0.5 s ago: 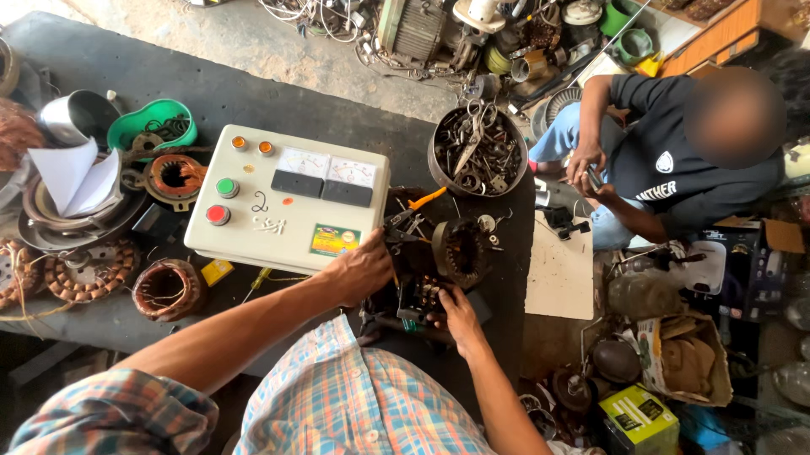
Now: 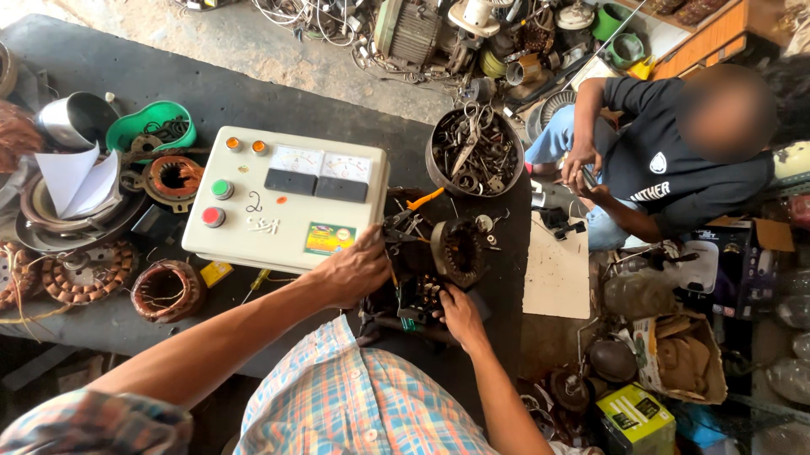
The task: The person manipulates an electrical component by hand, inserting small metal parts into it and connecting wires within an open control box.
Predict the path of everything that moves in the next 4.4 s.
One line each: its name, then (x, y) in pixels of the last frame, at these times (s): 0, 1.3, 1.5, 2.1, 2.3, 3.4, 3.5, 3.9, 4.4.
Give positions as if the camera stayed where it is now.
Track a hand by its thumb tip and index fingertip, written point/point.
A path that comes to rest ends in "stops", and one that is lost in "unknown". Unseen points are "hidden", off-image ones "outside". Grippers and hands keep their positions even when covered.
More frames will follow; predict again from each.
grey metal control box with hinged lid: (286, 200) (54, 169) (49, 166) (78, 180) (53, 166) stops
black electrical contactor with metal terminals: (421, 303) (430, 294) (425, 296) (379, 301) (303, 305) (266, 306) stops
left hand: (362, 282)/(382, 262) outside outside outside outside (188, 229)/(200, 209) (188, 229)/(201, 211) (194, 224)/(206, 204) (209, 227)/(221, 208)
right hand: (442, 291)/(439, 284) (415, 293)/(443, 288) (414, 292)/(447, 287) (377, 308)/(416, 290) (304, 322)/(345, 292) (310, 284)/(326, 260) (307, 248)/(314, 232) (248, 191)/(251, 170) (266, 204)/(269, 188)

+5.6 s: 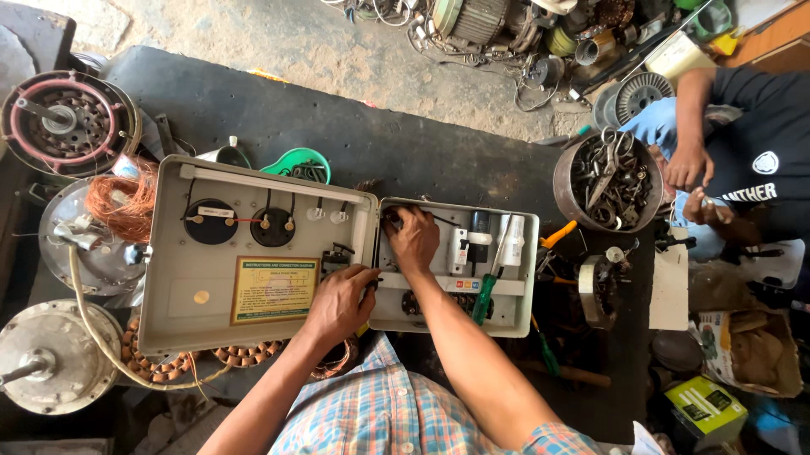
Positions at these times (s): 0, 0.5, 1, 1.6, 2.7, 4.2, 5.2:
left hand: (370, 290)/(377, 270) (369, 294)/(374, 273) (366, 293)/(373, 274) (375, 272)/(380, 252) (362, 273)/(365, 253) (407, 243)/(409, 239) (336, 288)/(339, 276)
right hand: (383, 221)/(394, 210) (401, 229)/(406, 220) (399, 234)/(408, 225) (409, 228)/(410, 223) (433, 250)/(419, 236) (427, 260)/(428, 248) (390, 259)/(389, 238)

